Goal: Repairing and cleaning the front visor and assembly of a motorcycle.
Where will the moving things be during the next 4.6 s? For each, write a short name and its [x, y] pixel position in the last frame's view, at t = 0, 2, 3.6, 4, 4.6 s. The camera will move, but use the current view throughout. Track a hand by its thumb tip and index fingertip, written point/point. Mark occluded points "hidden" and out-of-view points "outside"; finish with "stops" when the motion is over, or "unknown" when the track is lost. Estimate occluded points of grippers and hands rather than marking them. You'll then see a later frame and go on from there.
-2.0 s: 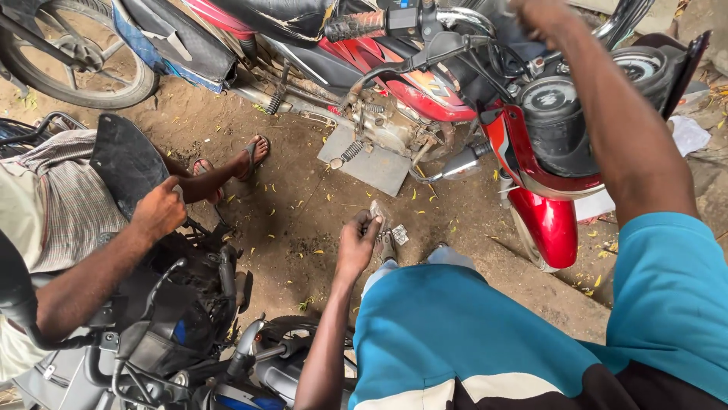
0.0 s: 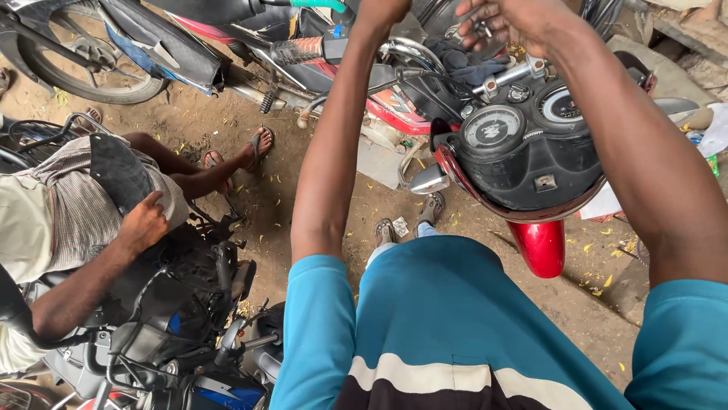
small clear plastic bag: hidden [391, 40] hidden hidden [419, 22]
bunch of small screws and rubber washers: [482, 28] [355, 143] [503, 45] [526, 32] hidden
left hand: outside/[412, 4] [312, 126]/[359, 101] unknown
right hand: outside/[462, 16] [418, 5]/[424, 31] [486, 57]/[489, 47] [506, 42]/[504, 25] [434, 8]/[433, 21]

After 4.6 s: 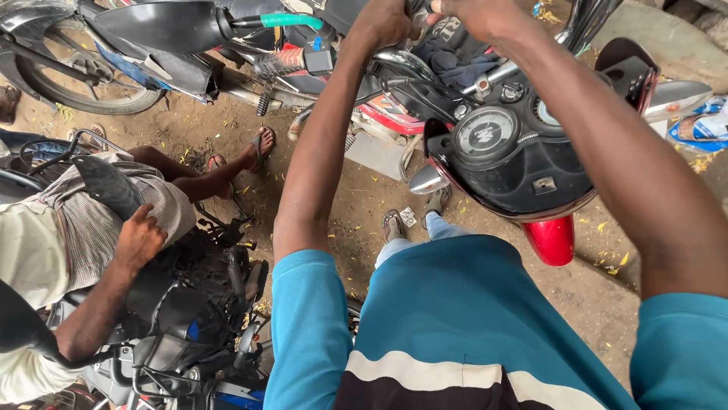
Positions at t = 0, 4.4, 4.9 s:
left hand: [416, 37]/[407, 19] [416, 11]/[412, 17] [405, 24]/[400, 5]
right hand: [434, 11]/[433, 22] [437, 17]/[452, 13] [429, 37]/[432, 30]

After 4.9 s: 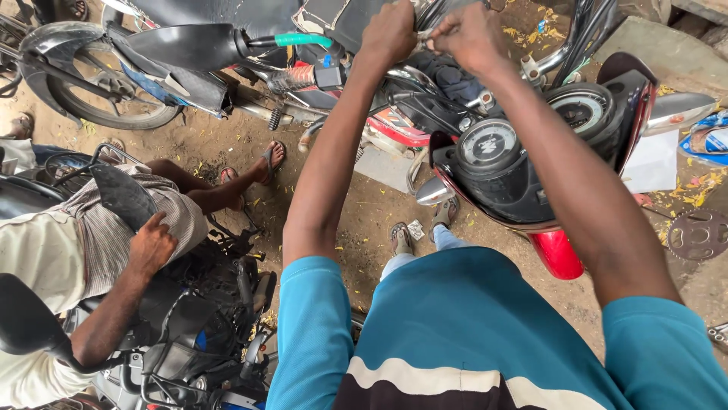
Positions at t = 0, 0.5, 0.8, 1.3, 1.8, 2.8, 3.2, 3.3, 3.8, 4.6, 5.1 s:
black motorcycle visor: [125, 197] [125, 197] [125, 197] [125, 197] [125, 197] [99, 222] [128, 206] [123, 215] [201, 250] [242, 251] [260, 291]
dark blue-grey cloth: [458, 84] hidden hidden hidden hidden hidden hidden hidden hidden hidden [438, 63]
small clear plastic bag: [423, 39] [419, 29] [418, 33] [370, 31] hidden hidden hidden hidden hidden hidden hidden
bunch of small screws and rubber washers: hidden hidden hidden hidden hidden [386, 273] [381, 288] hidden hidden hidden hidden
left hand: [411, 34]/[407, 16] [410, 30]/[407, 15] [411, 27]/[408, 15] [443, 106]/[467, 81] [372, 230]/[376, 215] [140, 224]/[123, 218] [164, 222]/[148, 210] [168, 235]/[145, 220] [211, 288]/[207, 281] [215, 310]/[227, 277] [252, 343]/[265, 314]
right hand: [433, 46]/[436, 39] [421, 41]/[428, 23] [423, 33]/[432, 31] [409, 56]/[410, 26] [367, 35]/[377, 35] [381, 253]/[377, 258] [376, 258]/[376, 274] [373, 258]/[373, 273] [288, 255]/[309, 263] [403, 217]/[401, 211] [425, 66]/[451, 43]

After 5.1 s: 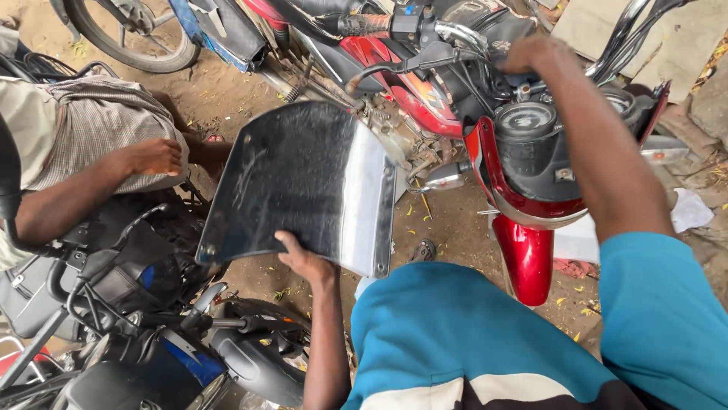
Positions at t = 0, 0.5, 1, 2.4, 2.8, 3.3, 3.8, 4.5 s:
black motorcycle visor: [301, 188] [296, 181] [359, 139] [342, 118] [327, 109] [320, 105] [323, 124] [365, 130]
dark blue-grey cloth: [506, 66] [430, 103] [314, 161] [325, 85] [322, 180] [321, 187] [346, 153] [321, 117]
left hand: [278, 232]/[290, 218] [259, 236]/[283, 221] [288, 187]/[309, 190] [244, 158]/[244, 142] [229, 159]/[230, 140] [222, 161]/[220, 144] [242, 182]/[205, 171] [298, 173]/[301, 170]

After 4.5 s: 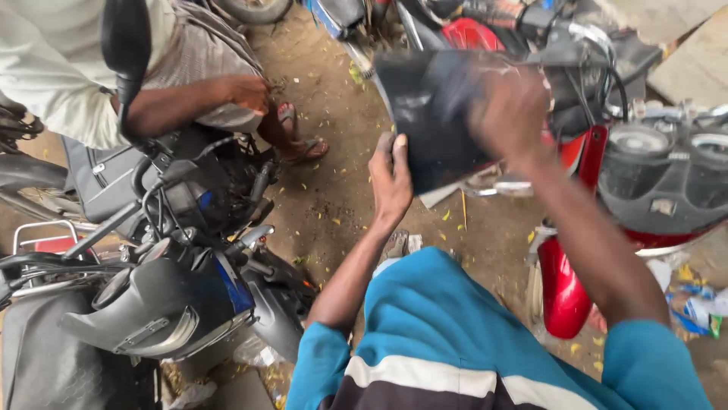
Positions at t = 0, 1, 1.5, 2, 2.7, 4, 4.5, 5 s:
black motorcycle visor: [455, 120] [369, 101] [439, 83] [673, 277] [717, 240] [700, 239] outside outside
dark blue-grey cloth: [461, 85] [630, 79] [644, 119] stops
bunch of small screws and rubber washers: hidden hidden hidden hidden hidden [646, 315] [685, 263] [693, 283]
left hand: [408, 138]/[408, 137] [314, 133]/[324, 132] [369, 100]/[371, 114] [656, 261]/[672, 243] outside [713, 225]/[724, 187] [688, 235]/[727, 227] [702, 242]/outside
right hand: [463, 95]/[464, 73] [633, 92]/[647, 77] [694, 85]/[687, 101] [623, 322]/[603, 322] [684, 279]/[680, 287] [684, 325]/[665, 311] outside/[712, 248] [719, 289]/[706, 277]

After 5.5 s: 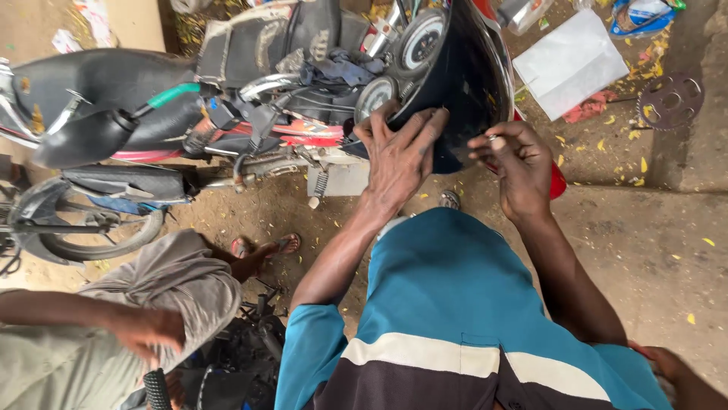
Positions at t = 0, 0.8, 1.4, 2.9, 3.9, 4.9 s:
black motorcycle visor: [461, 89] [465, 73] [472, 85] [501, 166] [450, 161] [436, 108]
bunch of small screws and rubber washers: [496, 145] [468, 133] [484, 146] hidden hidden hidden
left hand: [429, 139]/[445, 109] [440, 124]/[438, 95] [407, 131]/[406, 109] [368, 111]/[379, 96] [345, 140]/[349, 126] [404, 140]/[400, 125]
right hand: [495, 139]/[493, 134] [437, 138]/[457, 92] [447, 146]/[491, 108] [487, 216]/[487, 210] [460, 177]/[505, 167] [434, 169]/[490, 145]

